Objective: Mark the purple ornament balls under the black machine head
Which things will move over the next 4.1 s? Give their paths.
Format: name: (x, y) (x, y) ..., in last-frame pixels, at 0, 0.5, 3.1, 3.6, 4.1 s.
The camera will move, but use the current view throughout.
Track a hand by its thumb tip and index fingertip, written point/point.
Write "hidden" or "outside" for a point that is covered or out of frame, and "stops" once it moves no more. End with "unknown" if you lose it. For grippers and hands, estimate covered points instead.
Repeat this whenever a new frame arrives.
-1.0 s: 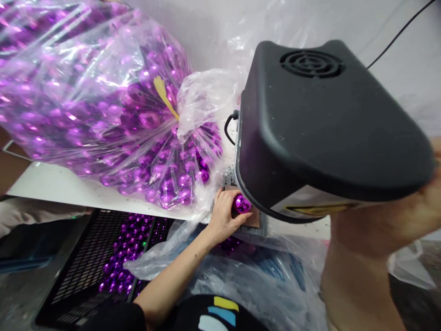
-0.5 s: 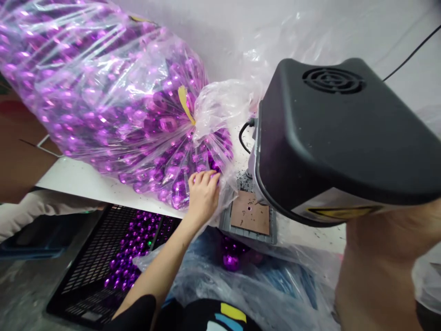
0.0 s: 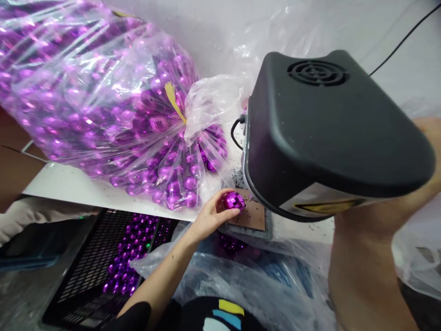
purple faceted ornament ball: (234, 201) (243, 203) (247, 209) hidden hidden
purple faceted ornament ball: hidden hidden (209, 180) (209, 181) (221, 199)
left hand: (240, 211)/(237, 194) (246, 209)/(244, 193) (253, 220)/(251, 200) (210, 185)/(214, 175) (214, 195)/(219, 181)
right hand: (398, 134)/(356, 140) (390, 125)/(357, 144) (412, 153)/(368, 157) unknown

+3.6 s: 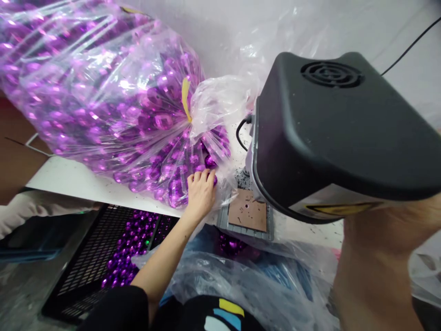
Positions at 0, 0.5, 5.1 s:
purple faceted ornament ball: (212, 180) (225, 198) hidden
left hand: (213, 184)/(217, 174) (217, 194)/(222, 181) (215, 180)/(209, 165)

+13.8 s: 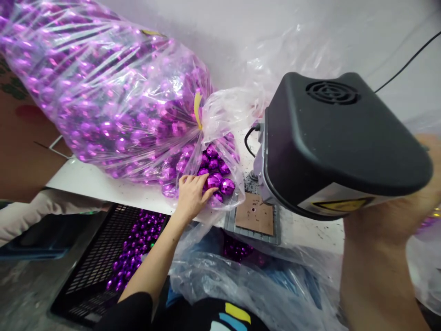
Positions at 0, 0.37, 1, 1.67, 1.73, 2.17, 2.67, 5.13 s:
purple faceted ornament ball: (209, 185) (213, 192) (243, 202) (258, 211) (258, 213) (260, 212) (257, 210) (259, 207)
red machine lever handle: hidden hidden (423, 157) hidden hidden hidden hidden (348, 258)
large clear bag of purple ornaments: (124, 103) (155, 111) stops
left hand: (212, 186)/(211, 174) (224, 203)/(218, 180) (247, 203)/(244, 193) (262, 218)/(259, 201) (262, 219)/(259, 202) (264, 218)/(258, 199) (263, 218)/(257, 199) (265, 214)/(263, 199)

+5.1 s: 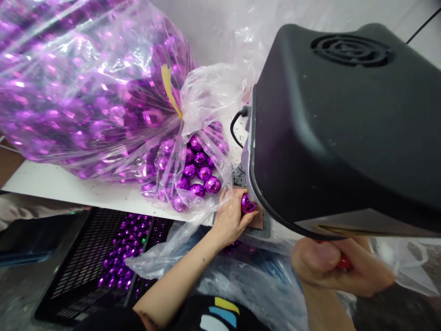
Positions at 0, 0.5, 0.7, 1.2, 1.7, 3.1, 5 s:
purple faceted ornament ball: (248, 203) (248, 204) (241, 217) hidden hidden hidden hidden
purple faceted ornament ball: (213, 186) (213, 186) (213, 186) (214, 185) (231, 219) (246, 205) (246, 202)
red machine lever handle: (342, 263) (416, 238) outside hidden hidden hidden (344, 256)
left hand: (254, 210)/(252, 194) (256, 212)/(251, 194) (250, 227)/(248, 204) (216, 182)/(211, 179) (231, 223)/(234, 204) (254, 212)/(253, 195) (256, 211)/(253, 192)

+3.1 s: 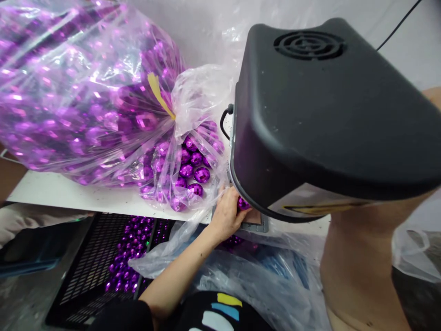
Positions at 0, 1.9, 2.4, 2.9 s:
red machine lever handle: hidden (333, 243) (366, 228) (429, 200)
right hand: (395, 116)/(358, 120) (302, 232)/(319, 240) unknown

